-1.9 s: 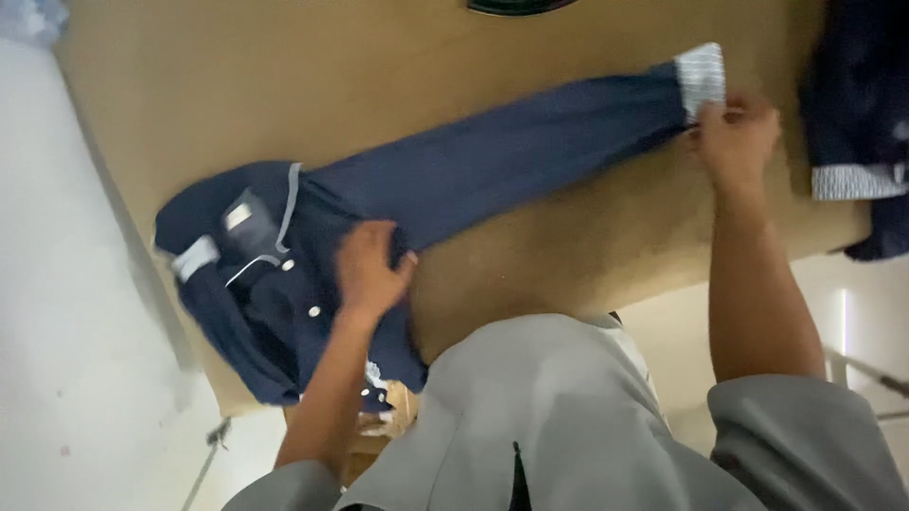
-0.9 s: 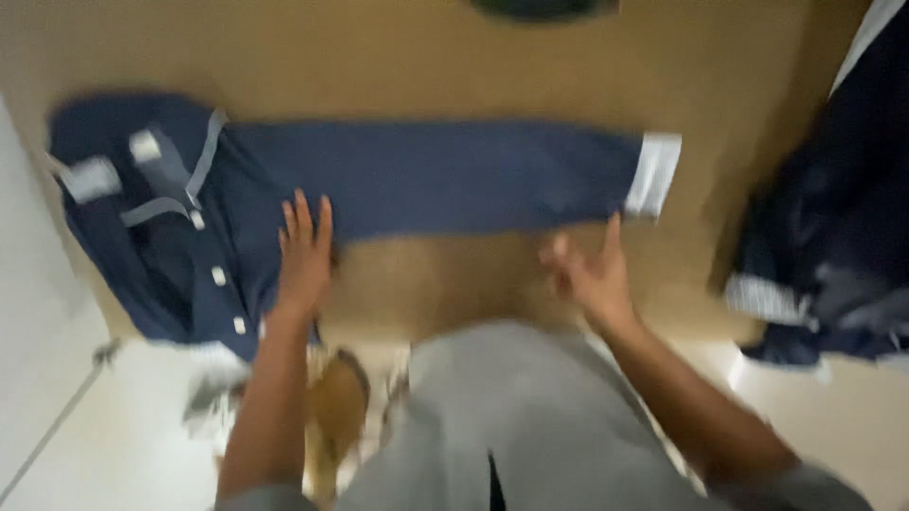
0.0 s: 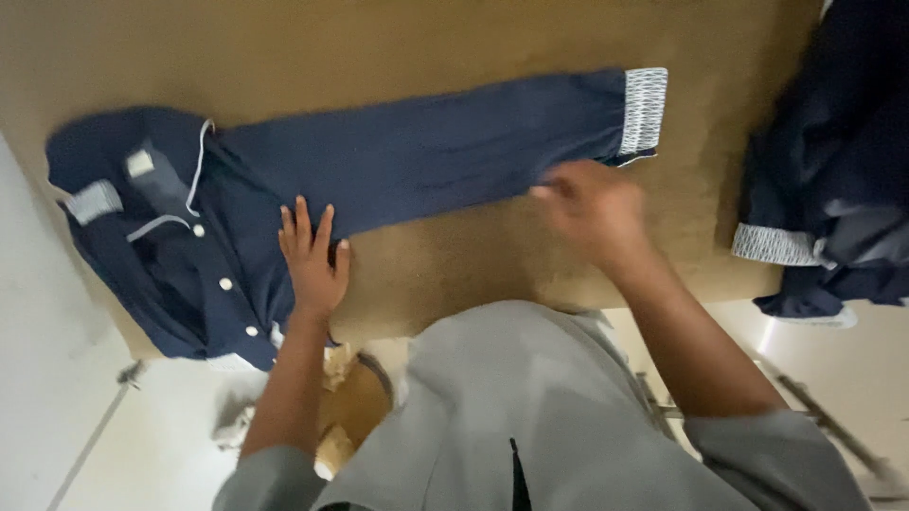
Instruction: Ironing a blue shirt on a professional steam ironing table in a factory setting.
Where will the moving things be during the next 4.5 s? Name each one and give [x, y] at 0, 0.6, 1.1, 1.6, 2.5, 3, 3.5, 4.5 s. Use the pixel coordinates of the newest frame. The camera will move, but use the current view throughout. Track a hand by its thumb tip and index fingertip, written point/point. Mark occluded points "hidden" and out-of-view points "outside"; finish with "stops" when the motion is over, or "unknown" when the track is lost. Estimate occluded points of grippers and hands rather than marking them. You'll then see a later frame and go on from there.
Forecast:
navy blue shirt with white-piped collar: [277, 206] [254, 208] [252, 238] [264, 248] [249, 212] [227, 242] [270, 230] [267, 219]
black steam iron with hose: hidden hidden [564, 150] [375, 219] [291, 144] [333, 245] [519, 200] [238, 194]
left hand: [343, 241]/[330, 208] [341, 237]/[328, 205] [334, 245]/[323, 212] [244, 198]/[255, 189] [188, 143]/[177, 114] [220, 289]/[222, 283] [234, 147]/[251, 141] [201, 118]/[199, 125]

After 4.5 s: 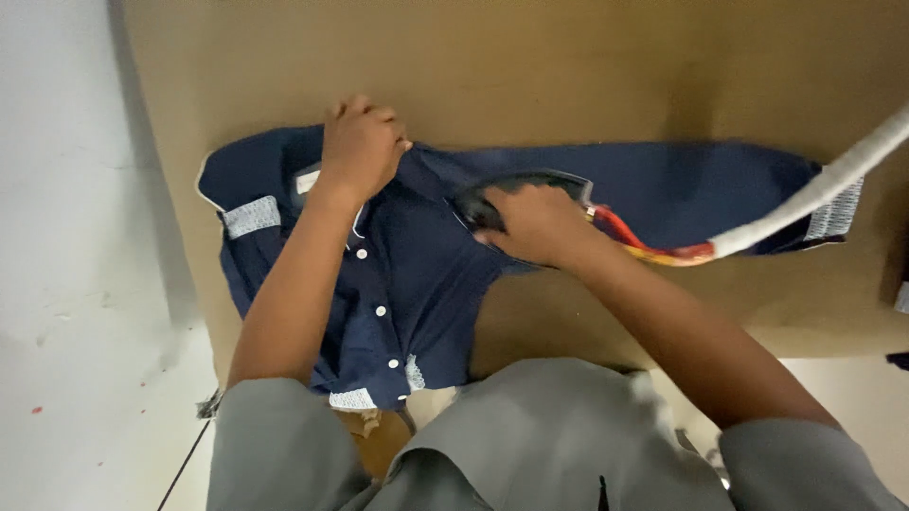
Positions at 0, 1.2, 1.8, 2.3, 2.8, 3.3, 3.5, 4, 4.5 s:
navy blue shirt with white-piped collar: [433, 241] [469, 262] [453, 247] [431, 247] [402, 264] [449, 279] [474, 284] [585, 306] [863, 264]
black steam iron with hose: [518, 210] outside outside [764, 55] [516, 141] stops
left hand: [409, 137]/[398, 144] [540, 313]/[537, 304] [508, 319]/[457, 303] [506, 315]/[463, 295] [419, 368]/[415, 367] [307, 288]/[294, 281] [435, 300]/[443, 293] [413, 357]/[421, 340] [386, 437]/[369, 403]
right hand: [481, 237]/[487, 198] [832, 160]/[843, 137] [816, 247]/[828, 232] [680, 66]/outside [244, 270]/[254, 227] [485, 220]/[500, 208] [475, 241]/[494, 238] [802, 229]/[766, 222] unknown

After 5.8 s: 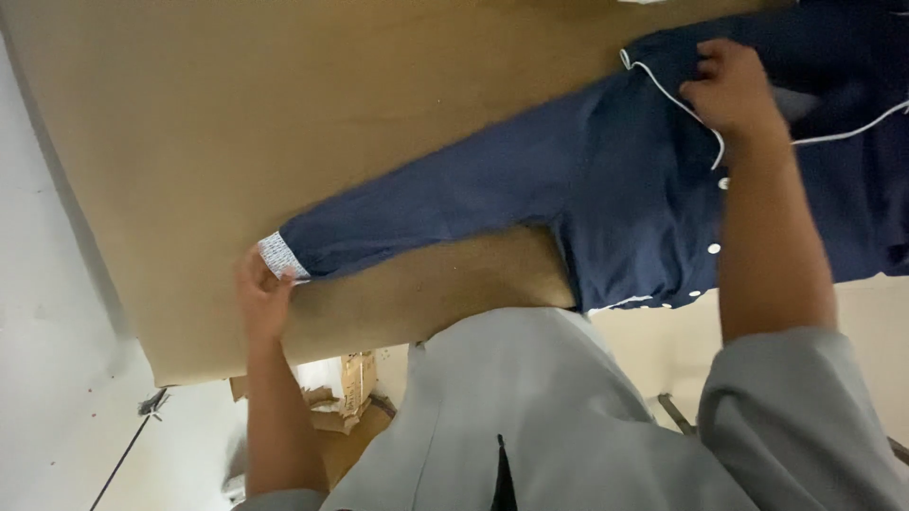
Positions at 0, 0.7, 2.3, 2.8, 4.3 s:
navy blue shirt with white-piped collar: [668, 192] [624, 190] [518, 163] [516, 198] [443, 204]
black steam iron with hose: hidden hidden hidden [201, 288] [324, 208]
left hand: [282, 270]/[258, 250] [285, 250]/[230, 224] [289, 257]/[269, 230] [301, 268]/[254, 243] [280, 294]/[269, 274]
right hand: [692, 86]/[704, 44] [661, 74]/[701, 29] [490, 47]/[513, 13] [442, 281]/[466, 243] [500, 168]/[536, 179]

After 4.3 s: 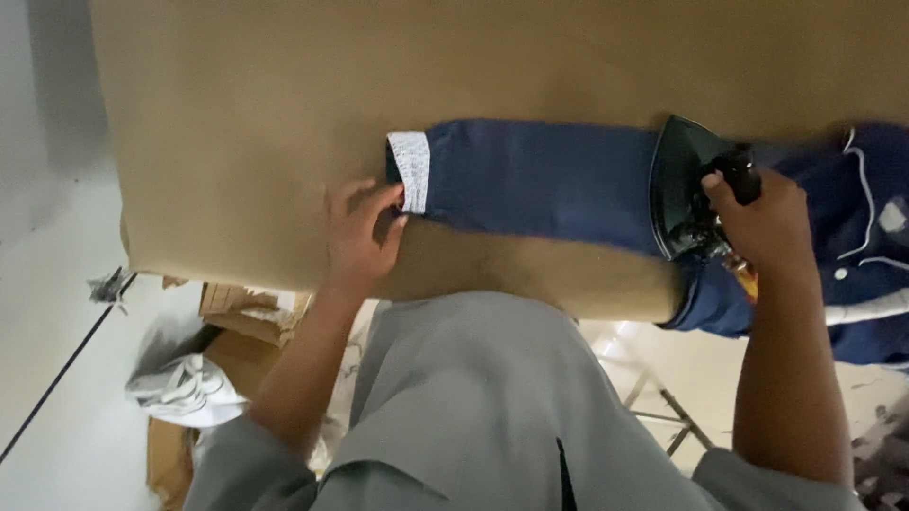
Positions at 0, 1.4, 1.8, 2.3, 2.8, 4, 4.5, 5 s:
navy blue shirt with white-piped collar: [795, 234] [654, 302] [754, 247] [745, 235] [745, 235] [484, 219] [575, 222] [577, 222]
black steam iron with hose: [703, 192] [385, 207] [611, 181] [529, 224] [750, 169] hidden hidden hidden
left hand: [403, 213]/[398, 185] [382, 354]/[383, 346] [390, 213]/[385, 185] [395, 159]/[389, 148] [472, 258]/[455, 231] [337, 210]/[337, 190] [431, 186]/[421, 187] [598, 152]/[586, 119]
right hand: [709, 173]/[735, 198] [362, 242]/[392, 208] [594, 163]/[630, 186] [485, 258]/[505, 229] [747, 160]/[767, 143] [781, 308]/[780, 318] [888, 215]/outside unknown

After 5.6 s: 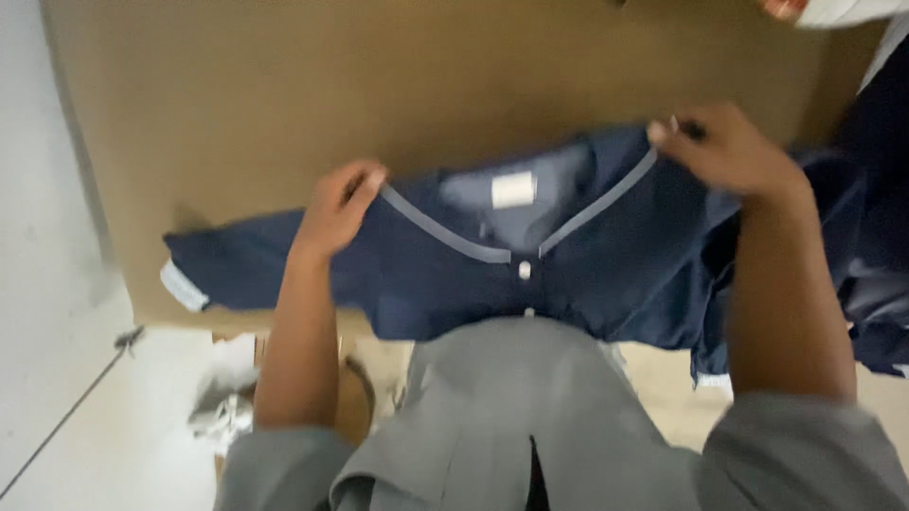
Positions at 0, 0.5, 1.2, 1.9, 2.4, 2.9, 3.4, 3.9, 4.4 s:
navy blue shirt with white-piped collar: [525, 270] [531, 271] [523, 273] [518, 274] [517, 273] [519, 264] [517, 268] [453, 263] [471, 268]
left hand: [381, 185]/[386, 194] [444, 174]/[465, 165] [478, 178]/[462, 168] [470, 184]/[478, 184] [462, 172]/[460, 183] [452, 155]/[443, 151] [328, 228]/[315, 235] [250, 228]/[231, 222] [344, 308]/[321, 305]
right hand: [648, 141]/[667, 160] [498, 205]/[503, 206] [489, 238]/[502, 215] [505, 247]/[508, 236] [498, 247]/[502, 235] [494, 222]/[499, 207] [744, 197]/[777, 185] [693, 296]/[743, 295] [849, 202]/[875, 199]

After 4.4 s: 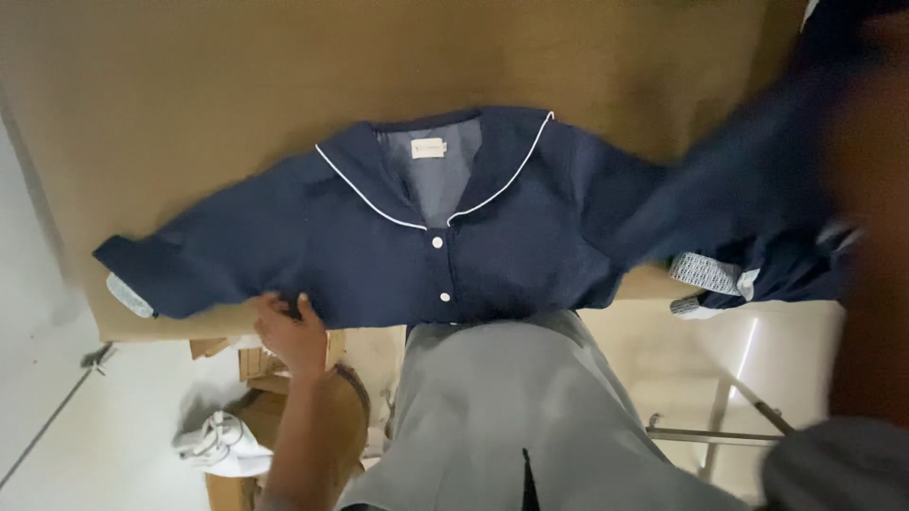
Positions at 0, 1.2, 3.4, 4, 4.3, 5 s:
navy blue shirt with white-piped collar: [440, 248] [460, 227] [432, 204] [443, 234] [439, 240] [399, 239]
black steam iron with hose: hidden outside hidden [482, 176] [503, 127] [522, 117]
left hand: [300, 297]/[275, 296] [530, 117]/[475, 59] [499, 210]/[503, 183] [306, 249]/[276, 230] [273, 200]/[244, 173] [277, 161]/[281, 162]
right hand: [794, 122]/[819, 115] [670, 95]/[700, 82] unknown

